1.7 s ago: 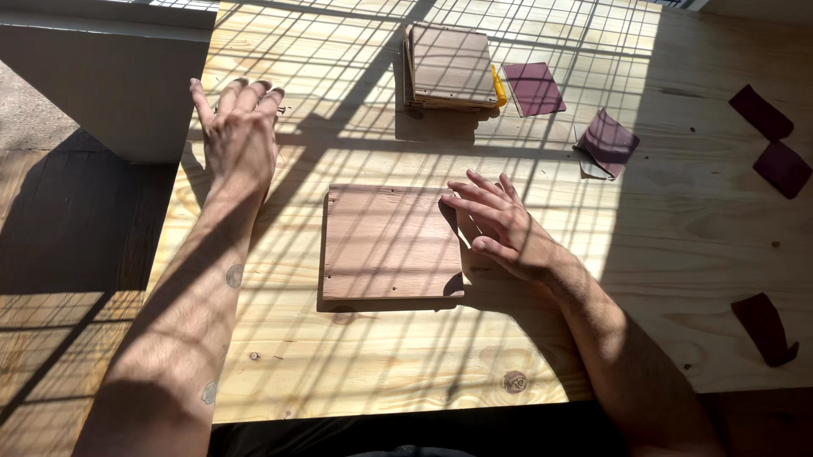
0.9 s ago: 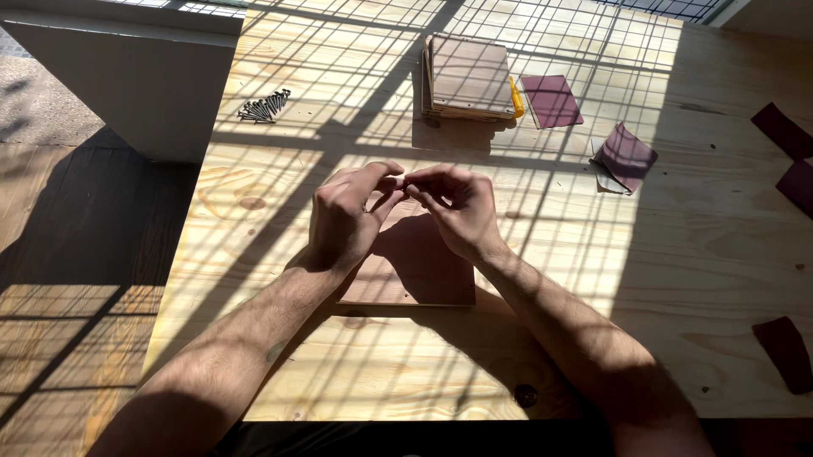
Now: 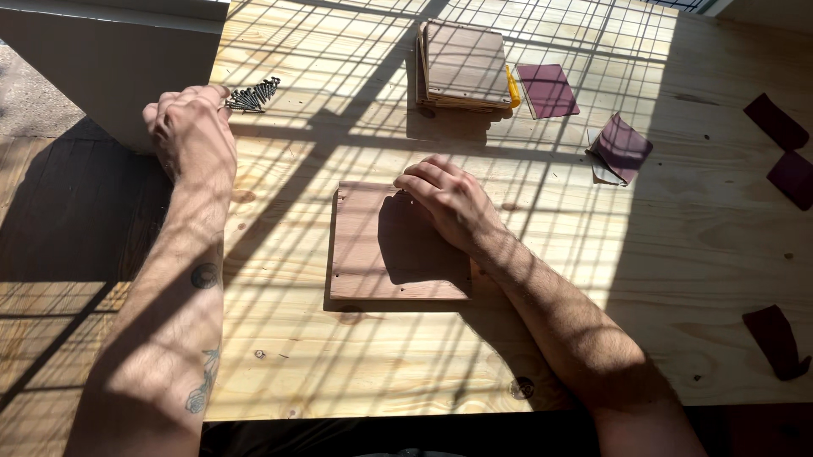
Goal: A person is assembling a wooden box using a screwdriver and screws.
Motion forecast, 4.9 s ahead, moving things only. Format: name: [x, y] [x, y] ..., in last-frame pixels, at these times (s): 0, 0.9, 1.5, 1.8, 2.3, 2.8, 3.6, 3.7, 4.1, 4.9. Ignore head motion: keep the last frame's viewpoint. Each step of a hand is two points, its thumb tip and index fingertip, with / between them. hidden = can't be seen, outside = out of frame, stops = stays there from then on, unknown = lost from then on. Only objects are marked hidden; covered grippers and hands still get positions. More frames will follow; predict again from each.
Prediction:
black screw: hidden hidden hidden hidden hidden hidden [402, 194] [397, 194] [429, 153] [464, 196]
black screw: hidden hidden hidden hidden hidden hidden [242, 119] [242, 119] [242, 119] [357, 218]
left hand: [224, 109]/[229, 94] [267, 117]/[275, 102] [342, 191]/[341, 193] [349, 198]/[347, 201] [221, 111]/[215, 93] [227, 116]/[234, 114] [404, 186]/[399, 192] [399, 186]/[386, 184] [242, 125]/[234, 110] [354, 218]/[359, 215]
right hand: [412, 183]/[399, 182] [403, 187]/[400, 162] [413, 179]/[405, 158] [412, 177]/[404, 156] [415, 176]/[403, 155] [441, 160]/[415, 145] [401, 191]/[398, 185] [401, 192]/[397, 191] [433, 154]/[427, 156] [465, 192]/[472, 187]

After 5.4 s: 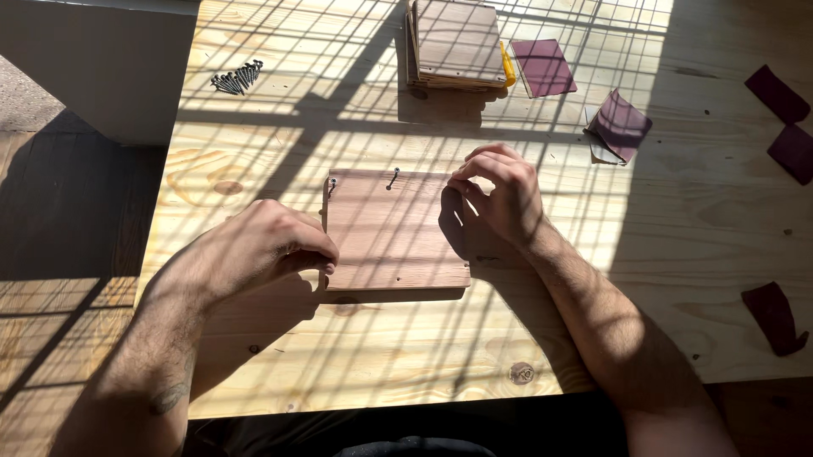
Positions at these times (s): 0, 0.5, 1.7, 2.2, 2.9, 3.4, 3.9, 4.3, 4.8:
black screw: hidden hidden hidden hidden [422, 240] [434, 254] [444, 241] [459, 260] [462, 265]
left hand: [325, 268]/[332, 274] [334, 274]/[336, 275] [224, 98]/[225, 86] [208, 102]/[223, 100] [405, 228]/[418, 234] [402, 263]/[427, 247] [403, 287]/[402, 284] [393, 278]/[390, 283] [402, 289]/[394, 285]
right hand: [453, 180]/[460, 179] [451, 181]/[460, 181] [468, 169]/[458, 158] [471, 167]/[459, 154] [417, 258]/[420, 250] [438, 257]/[435, 254] [454, 245]/[448, 245] [462, 260]/[459, 265] [466, 269]/[466, 275]

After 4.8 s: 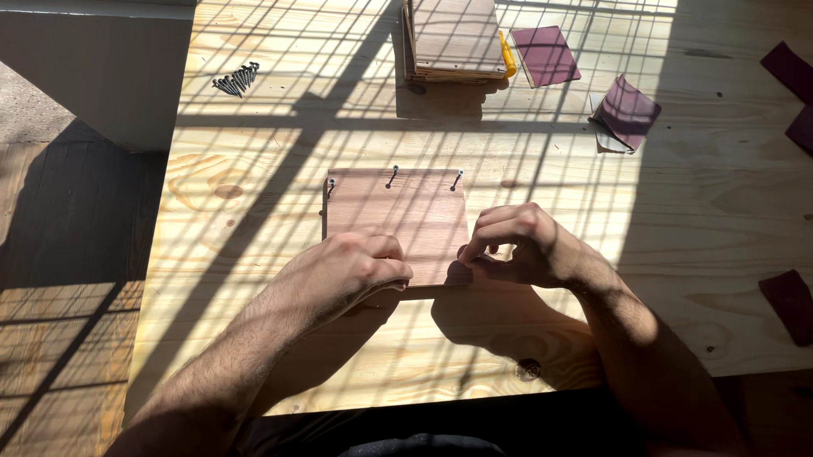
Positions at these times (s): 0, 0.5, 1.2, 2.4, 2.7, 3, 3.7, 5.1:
yellow-handled screwdriver: [508, 56] [508, 56] [508, 56] [508, 56] [507, 59] [525, 75] [569, 113] [510, 113]
black screw: [403, 281] [402, 279] [403, 279] [385, 284] stops
left hand: [404, 286]/[396, 282] [399, 286]/[399, 289] [396, 279]/[394, 287] [411, 253]/[413, 247] [408, 253]/[410, 250] [407, 251]/[411, 245] [382, 214]/[387, 201] [370, 310]/[385, 198]
right hand: [468, 264]/[468, 270] [472, 260]/[472, 262] [466, 265]/[476, 272] [502, 95]/[510, 51] [510, 69]/[524, 58] [534, 91]/[544, 85] [551, 116]/[603, 41] [481, 119]/[533, 52]

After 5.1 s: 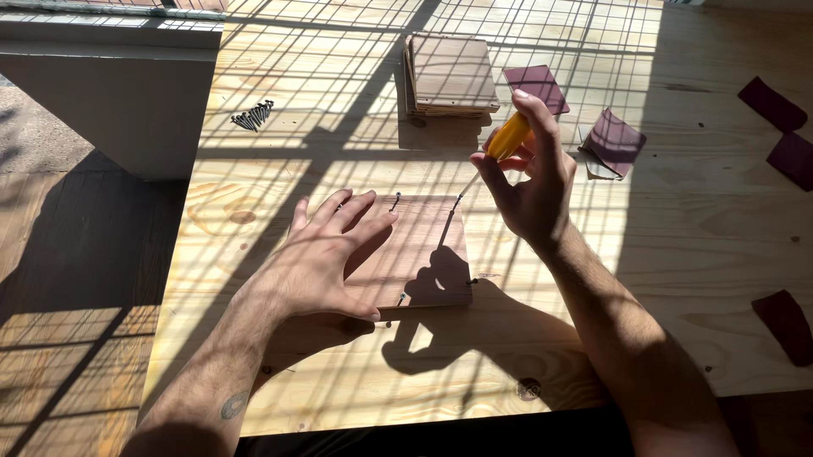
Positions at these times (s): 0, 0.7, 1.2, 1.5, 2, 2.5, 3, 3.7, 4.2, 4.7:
yellow-handled screwdriver: [498, 149] [494, 146] [490, 146] [488, 141] [486, 145] [480, 143] [483, 146] [474, 147] [424, 125] [407, 126]
black screw: [398, 197] [398, 197] [398, 197] [398, 197] [398, 197] [398, 197] [398, 197] [398, 197] [398, 197] [376, 189]
left hand: [376, 329]/[391, 222] [370, 305]/[387, 211] [371, 307]/[389, 213] [370, 314]/[392, 200] [337, 231]/[340, 177] [340, 241]/[336, 175] [341, 237]/[342, 175] [341, 237]/[341, 174] [341, 237]/[345, 181] [341, 235]/[345, 181]
right hand: [479, 150]/[523, 92] [474, 146]/[506, 102] [497, 153]/[503, 96] [474, 133]/[504, 86] [522, 131]/[502, 78] [512, 114]/[495, 84] [483, 123]/[493, 97] [471, 134]/[489, 93] [439, 95]/[447, 41] [420, 97]/[430, 46]

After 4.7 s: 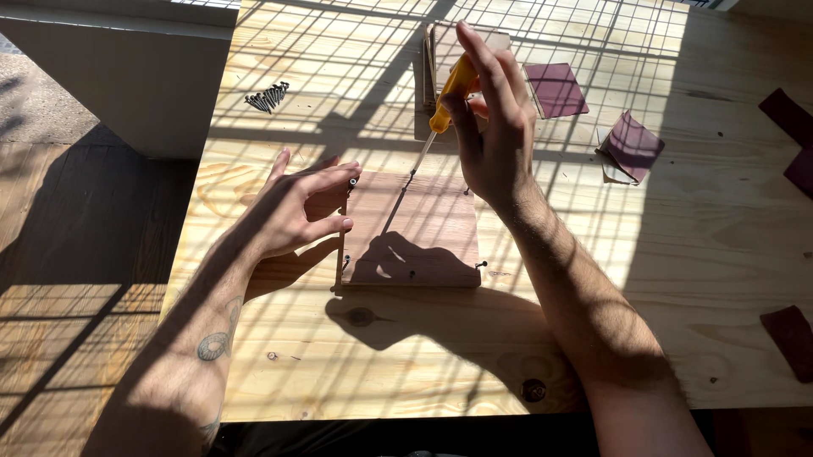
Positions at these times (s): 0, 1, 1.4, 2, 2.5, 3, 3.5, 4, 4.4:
yellow-handled screwdriver: [445, 112] [429, 120] [429, 121] [425, 121] [426, 127] [361, 123] [356, 123] [350, 126] [345, 130]
right hand: [449, 85]/[466, 32] [437, 96]/[425, 60] [426, 99]/[434, 56] [444, 99]/[429, 50] [411, 112]/[422, 68] [345, 108]/[354, 49] [342, 112]/[347, 56] [351, 107]/[334, 53] [350, 110]/[327, 60]

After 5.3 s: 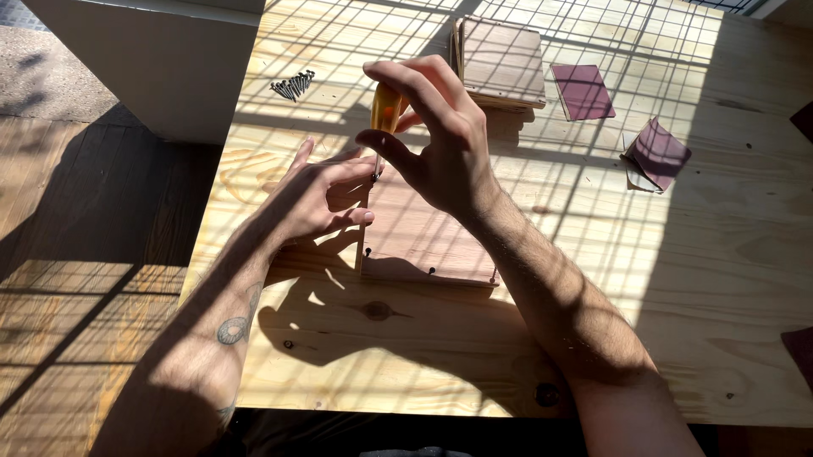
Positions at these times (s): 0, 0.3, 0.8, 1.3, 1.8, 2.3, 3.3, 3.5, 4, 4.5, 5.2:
yellow-handled screwdriver: [384, 123] [383, 124] [376, 180] [375, 180] [371, 197] [373, 207] [355, 217] [357, 219] [357, 219] [471, 222] [470, 242]
left hand: [374, 219]/[380, 163] [374, 219]/[380, 164] [372, 215]/[384, 177] [374, 217]/[385, 169] [370, 213]/[376, 190] [367, 207]/[380, 156] [373, 213]/[383, 164] stops
right hand: [353, 132]/[368, 73] [352, 130]/[372, 59] [349, 175]/[347, 121] [348, 179]/[343, 125] [340, 206]/[336, 153] [345, 232]/[337, 169] [356, 206]/[317, 171] [334, 247]/[323, 182] [338, 244]/[332, 192] [466, 217]/[486, 163] [452, 259]/[460, 209]

